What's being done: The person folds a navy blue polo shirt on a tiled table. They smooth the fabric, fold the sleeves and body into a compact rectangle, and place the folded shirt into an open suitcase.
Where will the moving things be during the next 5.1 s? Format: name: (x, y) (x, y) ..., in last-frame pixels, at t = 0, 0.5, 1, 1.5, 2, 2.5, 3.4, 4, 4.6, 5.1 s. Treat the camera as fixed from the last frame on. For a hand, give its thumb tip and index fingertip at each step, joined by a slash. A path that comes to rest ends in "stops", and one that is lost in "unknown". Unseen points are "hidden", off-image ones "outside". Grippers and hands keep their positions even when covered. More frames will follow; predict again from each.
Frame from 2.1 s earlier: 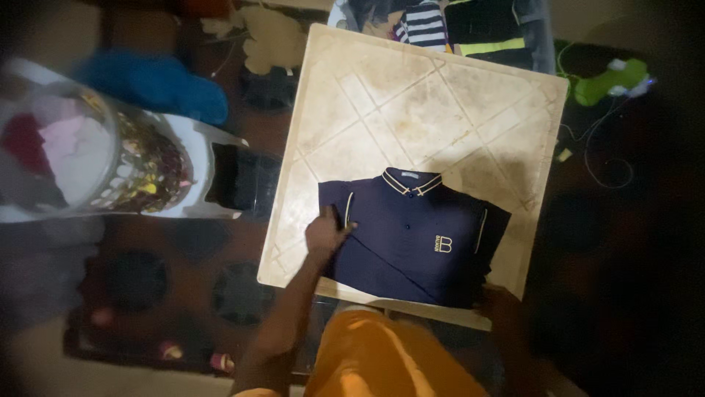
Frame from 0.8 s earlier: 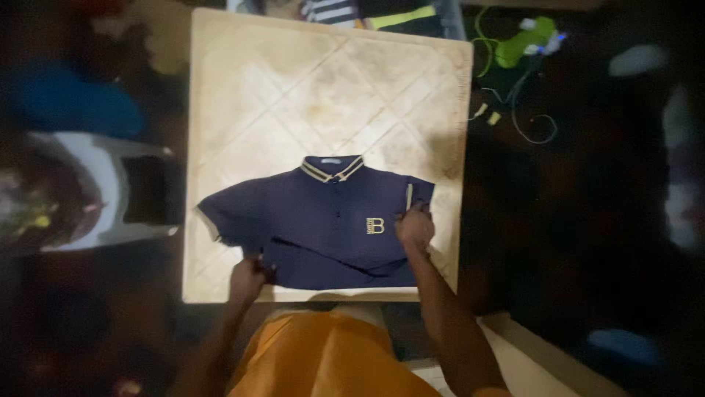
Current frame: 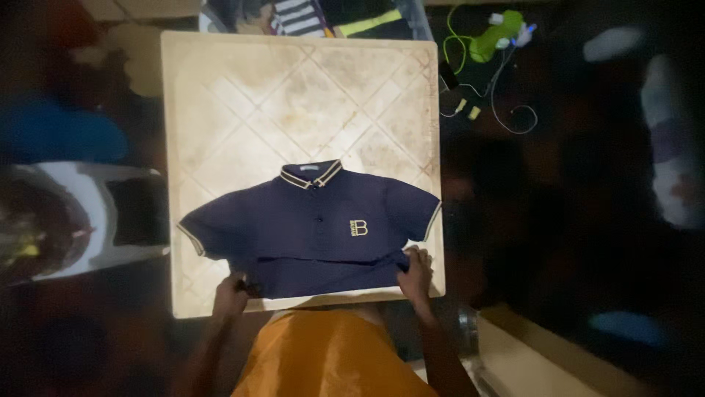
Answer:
navy blue polo shirt: (314, 232) (322, 228) (321, 230) (321, 216) (320, 216) (306, 212) (304, 195) stops
left hand: (248, 286)/(252, 278) (244, 309)/(250, 288) (240, 232)/(229, 235) (248, 242)/(240, 242) (248, 255)/(239, 254) (244, 195)/(233, 179) (266, 179)/(260, 161) (276, 196)/(261, 173) (252, 185)/(230, 161) (351, 199)/(342, 174)
right hand: (401, 268)/(407, 252) (426, 286)/(429, 283) (421, 209)/(426, 204) (394, 214)/(404, 213) (403, 215)/(414, 213) (367, 181)/(372, 163) (373, 168)/(383, 160) (367, 193)/(379, 169) (364, 192)/(377, 169) (362, 190)/(374, 166)

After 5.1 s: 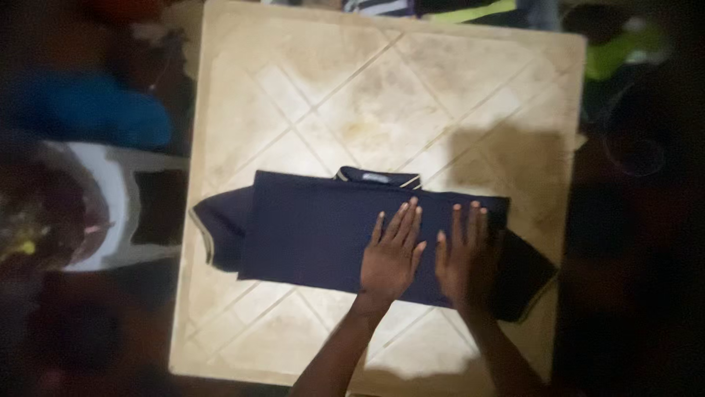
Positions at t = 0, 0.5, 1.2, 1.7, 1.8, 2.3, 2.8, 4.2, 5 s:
left hand: (426, 243)/(417, 208) (272, 177)/(255, 148) (321, 193)/(309, 160) (394, 236)/(381, 200) (375, 223)/(365, 189) (329, 205)/(320, 174) (326, 197)/(314, 166) (337, 207)/(325, 176) (345, 208)/(330, 176)
right hand: (441, 233)/(461, 204) (437, 241)/(457, 213) (430, 237)/(446, 210) (433, 235)/(449, 208) (432, 238)/(449, 212) (431, 230)/(449, 203) (382, 232)/(398, 198) (482, 226)/(515, 199) (478, 294)/(516, 266)

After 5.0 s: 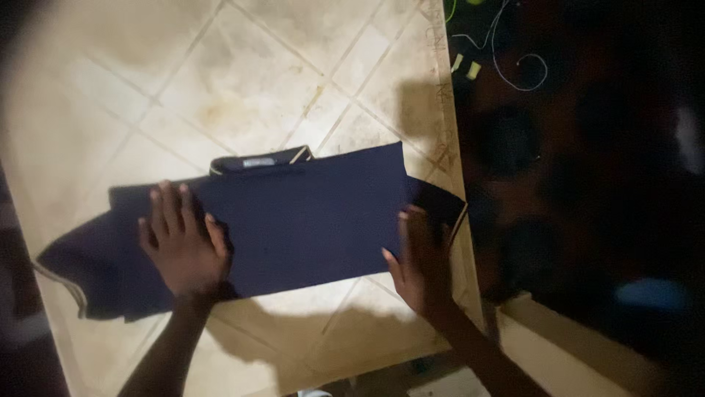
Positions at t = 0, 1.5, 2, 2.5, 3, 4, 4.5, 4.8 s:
right hand: (384, 254)/(405, 214) (329, 218)/(349, 179) (438, 211)/(457, 206) (444, 209)/(459, 212) (436, 228)/(448, 230) (390, 242)/(395, 234) (419, 243)/(426, 239) (402, 252)/(418, 244)

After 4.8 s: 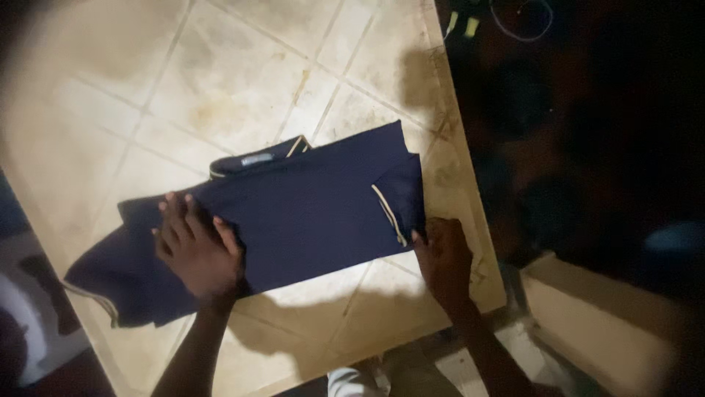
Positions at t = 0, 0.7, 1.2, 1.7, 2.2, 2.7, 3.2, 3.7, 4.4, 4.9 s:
navy blue polo shirt: (272, 224) (275, 227) (275, 227) (275, 227) (287, 218) (273, 232) (284, 221) (276, 219) stops
left hand: (216, 218)/(188, 198) (215, 220)/(186, 198) (218, 220)/(189, 198) (171, 284)/(121, 293) (129, 285)/(137, 289) (140, 289)/(110, 278) (207, 273)/(178, 249) (190, 262)/(151, 249) (181, 247)/(147, 224) (195, 233)/(147, 211)
right hand: (413, 235)/(429, 226) (401, 233)/(435, 193) (365, 190)/(389, 151) (365, 189)/(386, 151) (368, 186)/(386, 151) (366, 186)/(385, 150) (364, 185)/(385, 149) (364, 186)/(384, 150) (362, 190)/(382, 153) (366, 182)/(387, 146)

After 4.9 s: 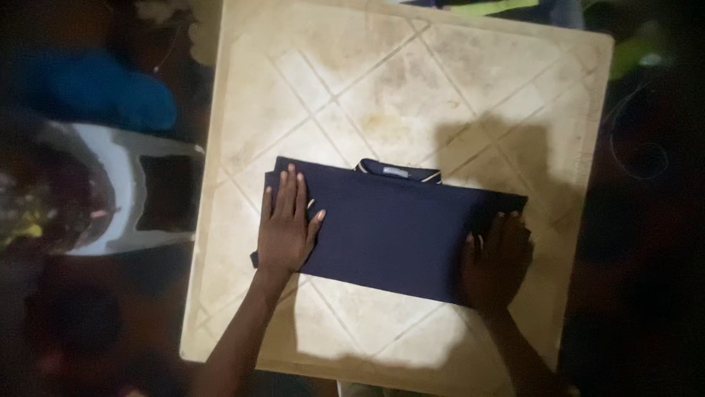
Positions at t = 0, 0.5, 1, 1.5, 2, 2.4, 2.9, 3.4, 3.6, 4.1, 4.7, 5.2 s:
left hand: (322, 209)/(297, 174) (303, 192)/(284, 157) (332, 219)/(313, 179) (386, 217)/(360, 173) (390, 186)/(366, 145) (373, 151)/(349, 118) (410, 170)/(385, 137) (496, 197)/(496, 153) (462, 210)/(462, 169) (420, 205)/(414, 164) (418, 181)/(405, 168) (278, 204)/(249, 209)
right hand: (469, 237)/(503, 216) (467, 237)/(501, 216) (469, 235)/(503, 216) (468, 237)/(502, 217) (470, 237)/(503, 217) (471, 238)/(504, 219) (471, 234)/(506, 212) (471, 234)/(507, 212) (469, 237)/(505, 215) (520, 281)/(555, 280) (445, 273)/(436, 271) (519, 260)/(534, 269)

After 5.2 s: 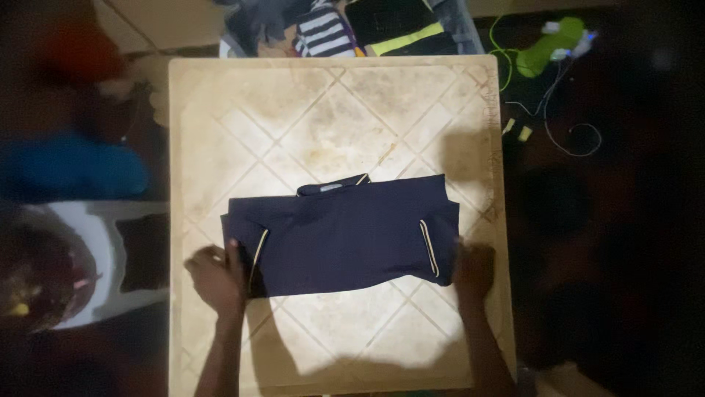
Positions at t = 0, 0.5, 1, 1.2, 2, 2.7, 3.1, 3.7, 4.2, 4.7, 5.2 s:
navy blue polo shirt: (339, 236) (357, 244) (367, 255) (348, 258) (332, 258) (332, 262) (327, 260) (320, 254) (323, 256) (322, 256) (313, 254)
left hand: (232, 242)/(208, 252) (267, 263)/(253, 274) (298, 277)/(291, 281) (297, 278)/(289, 278) (282, 277)/(270, 270) (280, 265)/(284, 269) (270, 276)/(265, 270) (324, 257)/(318, 225) (273, 278)/(252, 275) (274, 294)/(268, 288) (295, 262)/(278, 240)
right hand: (458, 246)/(474, 251) (457, 239)/(468, 250) (451, 244)/(461, 234) (359, 260)/(359, 241) (293, 294)/(289, 274) (311, 293)/(310, 277) (342, 227)/(362, 195) stops

